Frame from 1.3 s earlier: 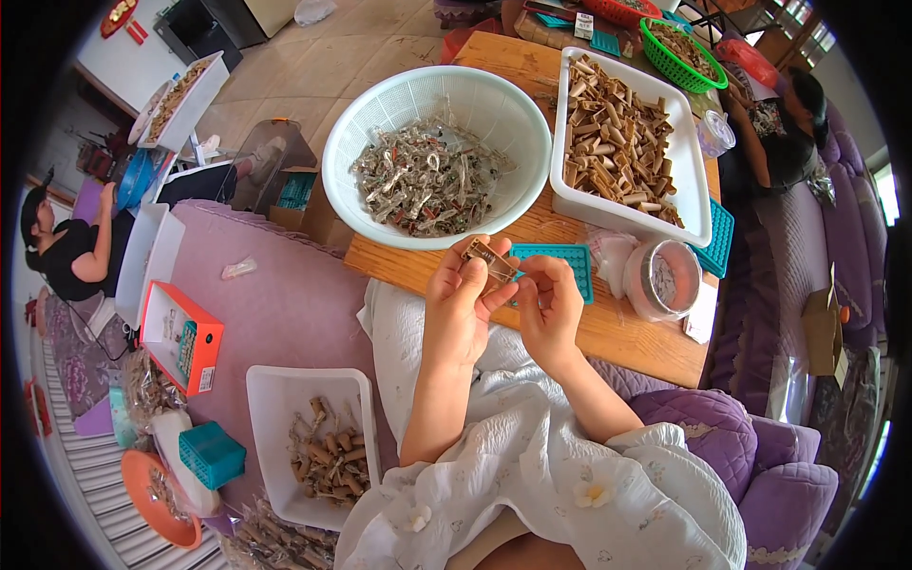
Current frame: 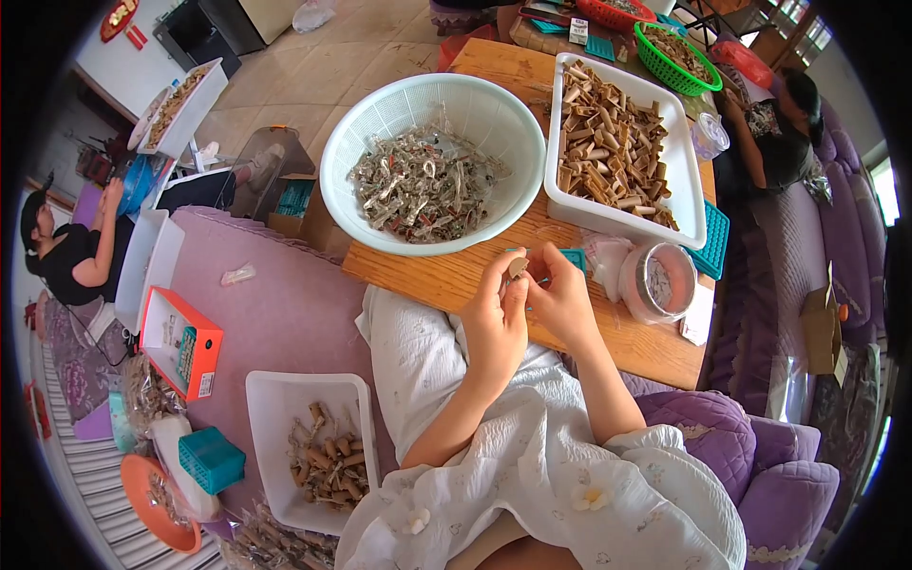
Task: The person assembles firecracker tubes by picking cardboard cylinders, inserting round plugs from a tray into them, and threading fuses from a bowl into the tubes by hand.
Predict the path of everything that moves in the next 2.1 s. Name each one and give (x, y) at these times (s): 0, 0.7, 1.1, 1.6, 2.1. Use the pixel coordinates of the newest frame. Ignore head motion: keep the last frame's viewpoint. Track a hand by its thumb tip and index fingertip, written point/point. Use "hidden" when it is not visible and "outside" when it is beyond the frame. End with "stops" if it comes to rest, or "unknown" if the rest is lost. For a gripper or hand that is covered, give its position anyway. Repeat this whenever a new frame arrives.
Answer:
brown cardboard tube shell: (516, 268) (509, 268) (489, 274) (468, 277) (465, 289)
left hand: (524, 278)/(518, 254) (512, 277)/(510, 252) (478, 268)/(487, 252) (463, 273)/(466, 255) (463, 286)/(462, 264)
right hand: (520, 272)/(522, 265) (513, 278)/(496, 290) (539, 256)/(526, 282) (528, 282)/(528, 269) (517, 280)/(516, 265)

